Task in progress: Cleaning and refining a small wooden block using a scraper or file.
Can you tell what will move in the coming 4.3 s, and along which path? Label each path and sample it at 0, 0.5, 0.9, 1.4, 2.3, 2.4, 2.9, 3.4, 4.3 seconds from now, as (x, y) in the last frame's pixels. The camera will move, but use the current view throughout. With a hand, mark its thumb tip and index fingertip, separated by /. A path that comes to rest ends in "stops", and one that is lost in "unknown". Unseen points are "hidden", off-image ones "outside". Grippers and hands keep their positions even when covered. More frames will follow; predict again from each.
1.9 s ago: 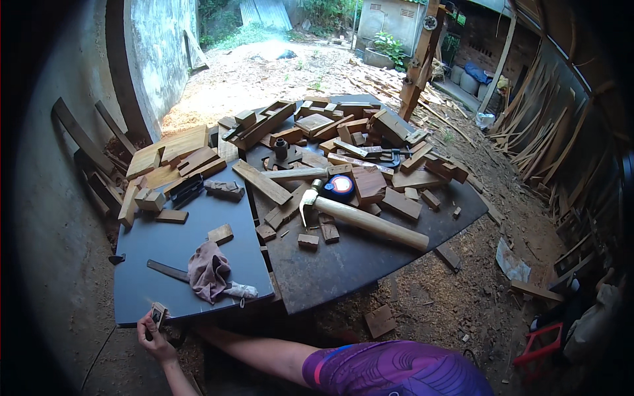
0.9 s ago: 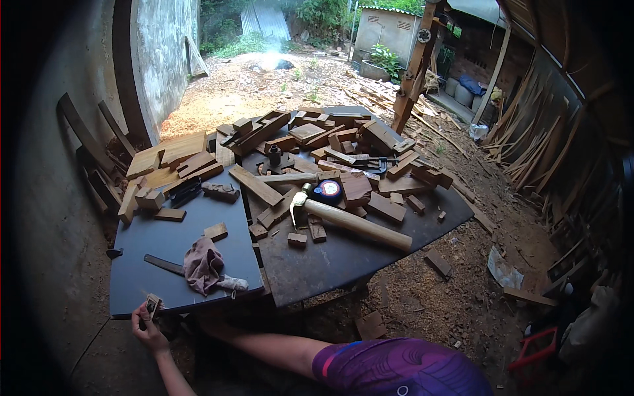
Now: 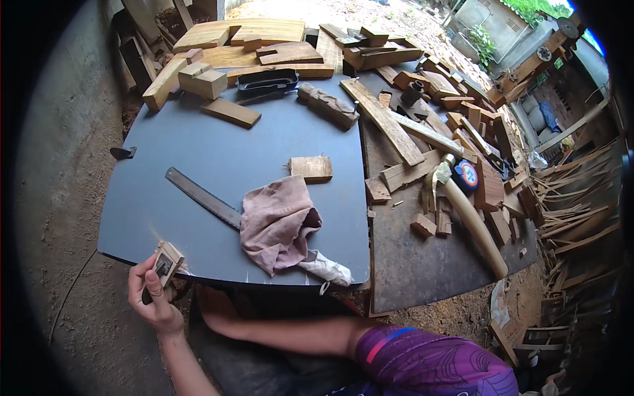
dark metal C-clamp: (156, 277) (159, 275) (155, 267) (158, 254) (157, 261) (155, 265) (152, 269) (154, 269) (246, 384)
flat light wooden block: (168, 262) (171, 258) (171, 255) (171, 252) (174, 250) (169, 251) (171, 252) (170, 250) (260, 378)
left hand: (146, 274)/(153, 260) (150, 271)/(157, 256) (150, 265)/(159, 259) (150, 257)/(162, 258) (159, 250)/(168, 252) (159, 249)/(167, 252) (155, 254)/(166, 260) (177, 263)/(164, 253) (266, 382)/(246, 372)
right hand: (199, 296)/(201, 292) (174, 255)/(160, 260) (216, 227)/(215, 221) (217, 227)/(221, 208) (228, 273)/(241, 275) (217, 273)/(227, 284) (208, 252)/(202, 252) (223, 262)/(216, 272) (254, 369)/(276, 379)

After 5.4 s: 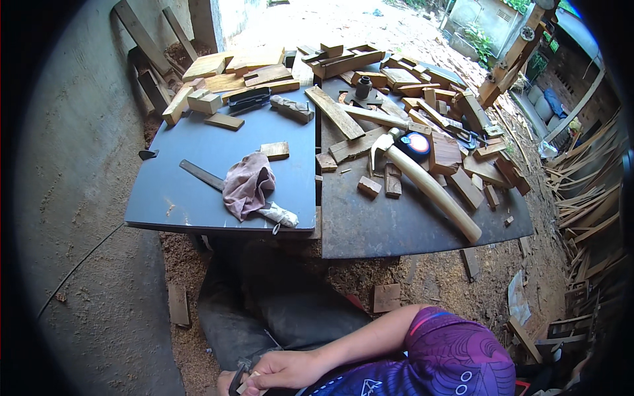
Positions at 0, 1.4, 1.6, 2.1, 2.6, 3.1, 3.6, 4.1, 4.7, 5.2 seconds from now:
dark metal C-clamp: (239, 378) (229, 349) (230, 348) (235, 347) (244, 353) (246, 372) (254, 392) (255, 379) (255, 363) (265, 338)
flat light wooden block: (252, 384) (243, 352) (243, 352) (253, 355) (260, 362) (263, 375) (267, 392) (270, 383) (270, 371) (276, 338)
small light wooden offcut: hidden (281, 177) (293, 159) stops
left hand: (254, 385)/(255, 391) (251, 354)/(250, 352) (252, 355)/(251, 353) (266, 356)/(255, 354) (275, 366)/(263, 354) (274, 378)/(266, 359) outside/(281, 394) (287, 390)/(282, 379) (282, 380)/(278, 365) (268, 353)/(283, 323)
right hand: (249, 383)/(267, 391) (275, 222)/(246, 240) (249, 280)/(240, 287) (257, 347)/(258, 346) (248, 352)/(265, 354) (249, 362)/(268, 368) (280, 385)/(257, 369) (282, 388)/(255, 371) (277, 389)/(255, 365) (286, 359)/(266, 341)

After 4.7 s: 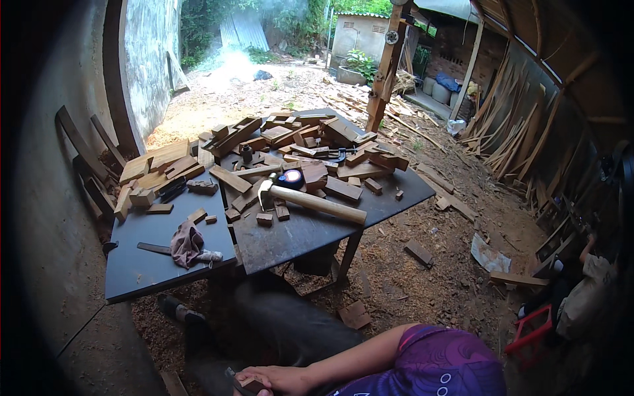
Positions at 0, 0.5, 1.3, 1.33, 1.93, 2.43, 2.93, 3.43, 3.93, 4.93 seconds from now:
dark metal C-clamp: (238, 383) (242, 365) (270, 333) (271, 331) (297, 312) (306, 284) (286, 284) (280, 275) (267, 270) (267, 284)
flat light wooden block: (254, 387) (251, 362) (272, 327) (271, 323) (285, 300) (271, 260) (274, 260) (275, 258) (269, 258) (271, 263)
left hand: (264, 390)/(256, 379) (242, 369)/(248, 345) (278, 327)/(276, 318) (279, 325)/(277, 318) (286, 308)/(283, 295) (272, 267)/(266, 252) (270, 278)/(270, 252) (269, 273)/(268, 251) (282, 279)/(264, 253) (273, 282)/(261, 254)
right hand: outside/(239, 386) (273, 384)/(248, 373) (284, 354)/(258, 334) (285, 352)/(258, 329) (302, 328)/(283, 298) (300, 295)/(291, 280) (283, 293)/(282, 275) (274, 289)/(271, 278) (258, 300)/(256, 273) (273, 284)/(268, 278)

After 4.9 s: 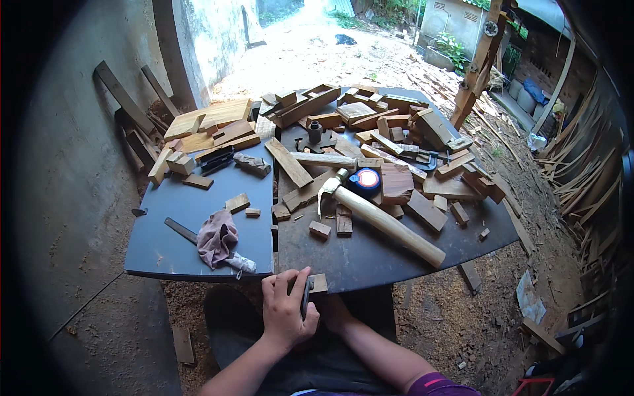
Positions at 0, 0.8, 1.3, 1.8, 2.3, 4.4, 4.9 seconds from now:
dark metal C-clamp: (306, 296) (299, 297) (295, 296) (292, 301) (302, 292) hidden hidden
flat light wooden block: (316, 284) (316, 285) (315, 284) (316, 285) (320, 279) (363, 265) (364, 265)
left hand: (312, 307)/(306, 271) (310, 308)/(306, 275) (312, 306)/(303, 274) (314, 305)/(311, 270) (314, 296)/(310, 271) (361, 280)/(359, 256) (359, 278)/(358, 256)
right hand: (314, 291)/(309, 280) (336, 295)/(332, 290) (321, 300)/(325, 293) (305, 297)/(304, 289) (307, 297)/(306, 280) unknown

